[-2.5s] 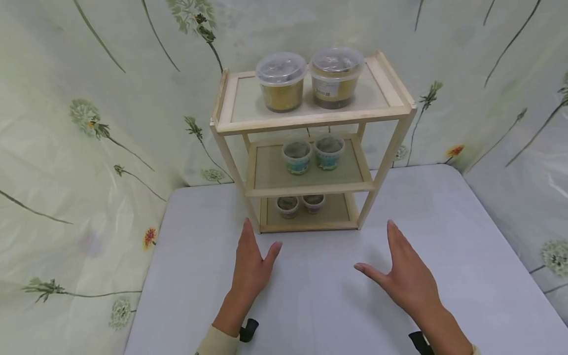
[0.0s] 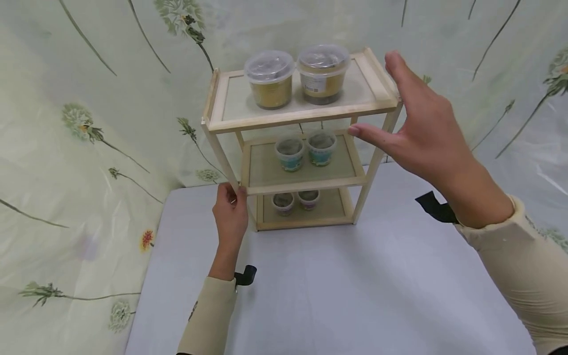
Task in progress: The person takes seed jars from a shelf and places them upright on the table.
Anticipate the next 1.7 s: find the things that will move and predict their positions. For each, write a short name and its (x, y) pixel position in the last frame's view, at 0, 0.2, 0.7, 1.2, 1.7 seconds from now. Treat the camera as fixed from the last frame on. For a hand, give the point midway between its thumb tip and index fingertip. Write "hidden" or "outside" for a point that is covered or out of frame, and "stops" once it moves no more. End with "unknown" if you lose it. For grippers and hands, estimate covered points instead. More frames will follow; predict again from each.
right hand: (374, 100) (361, 95) (343, 70) (330, 69) (339, 63)

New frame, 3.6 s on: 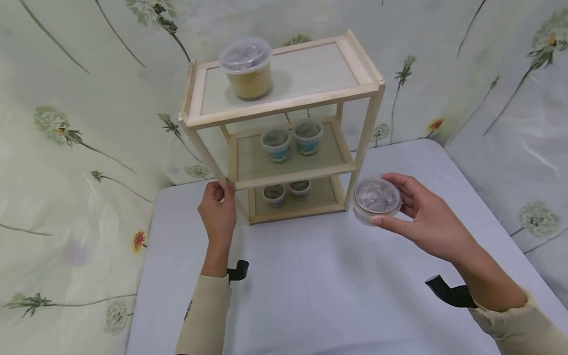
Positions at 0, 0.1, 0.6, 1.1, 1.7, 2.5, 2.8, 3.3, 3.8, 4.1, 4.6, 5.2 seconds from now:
clear lidded seed jar with white label: (376, 200) (373, 207) (372, 231) (372, 242) (379, 243) (377, 241) stops
right hand: (384, 198) (381, 205) (386, 227) (387, 237) (394, 239) (394, 236) (395, 236) (398, 230) (395, 217) (392, 210) (386, 198) (379, 167)

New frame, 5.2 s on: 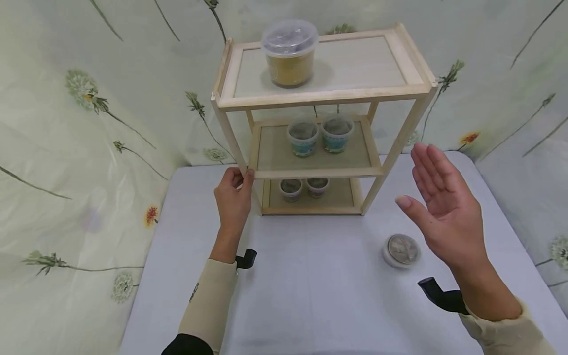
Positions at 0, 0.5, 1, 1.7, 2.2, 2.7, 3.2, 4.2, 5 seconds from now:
clear lidded jar of yellow seeds: (290, 53) (290, 53) (290, 53) (290, 53) (290, 53) (290, 53) (290, 53) (292, 52) (303, 49)
right hand: (417, 175) (410, 142) (399, 109) (383, 70) (367, 58) (339, 47) (308, 47) (304, 48) (317, 44)

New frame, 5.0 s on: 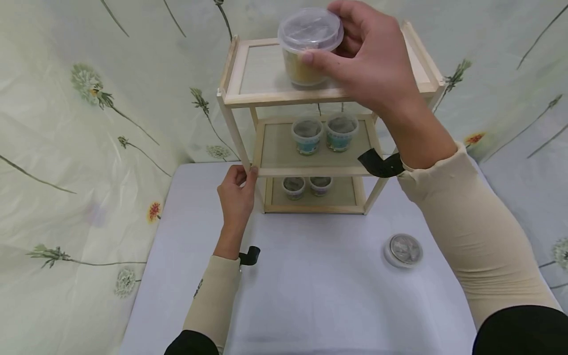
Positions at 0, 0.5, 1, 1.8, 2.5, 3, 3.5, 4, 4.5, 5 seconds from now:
clear lidded jar of yellow seeds: (310, 46) (330, 66) (366, 120) (373, 206) (368, 232) (366, 239) (365, 243) (366, 244) (368, 246) (369, 247)
right hand: (325, 41) (343, 66) (383, 122) (385, 205) (378, 229) (375, 238) (374, 242) (376, 242) (380, 248) (382, 248)

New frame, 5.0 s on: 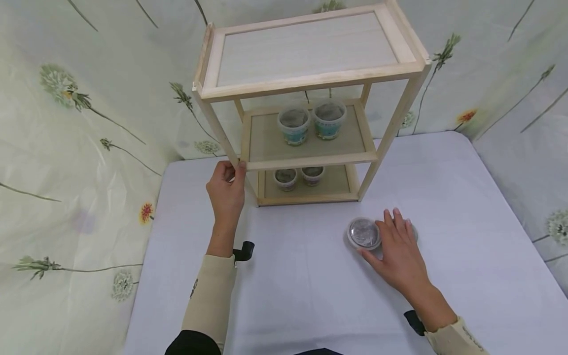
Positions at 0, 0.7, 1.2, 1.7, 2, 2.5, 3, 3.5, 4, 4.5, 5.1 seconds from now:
small seed jar with teal label: (329, 120) (329, 120) (329, 120) (329, 120) (329, 120) (329, 120) (328, 119) (329, 120) (330, 119) (333, 122) (332, 178)
right hand: (377, 235) (374, 232) (363, 224) (355, 192) (353, 151) (336, 111) (333, 109) (335, 110) (335, 110) (337, 117) (336, 176)

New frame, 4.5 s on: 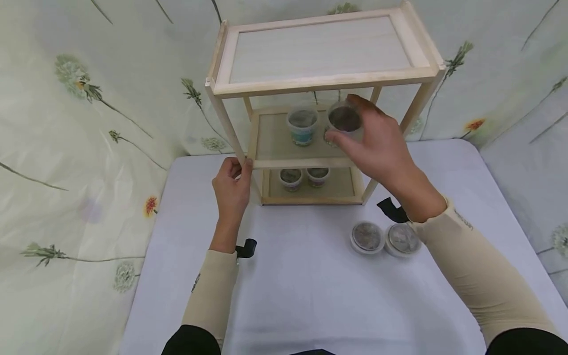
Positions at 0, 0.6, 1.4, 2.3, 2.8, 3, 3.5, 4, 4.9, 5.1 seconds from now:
small seed jar with teal label: (343, 123) (340, 180) (333, 231) (333, 238) stops
right hand: (347, 119) (344, 177) (335, 227) (338, 235) (341, 237) (341, 237) (347, 233) (350, 225) (341, 172) (340, 155)

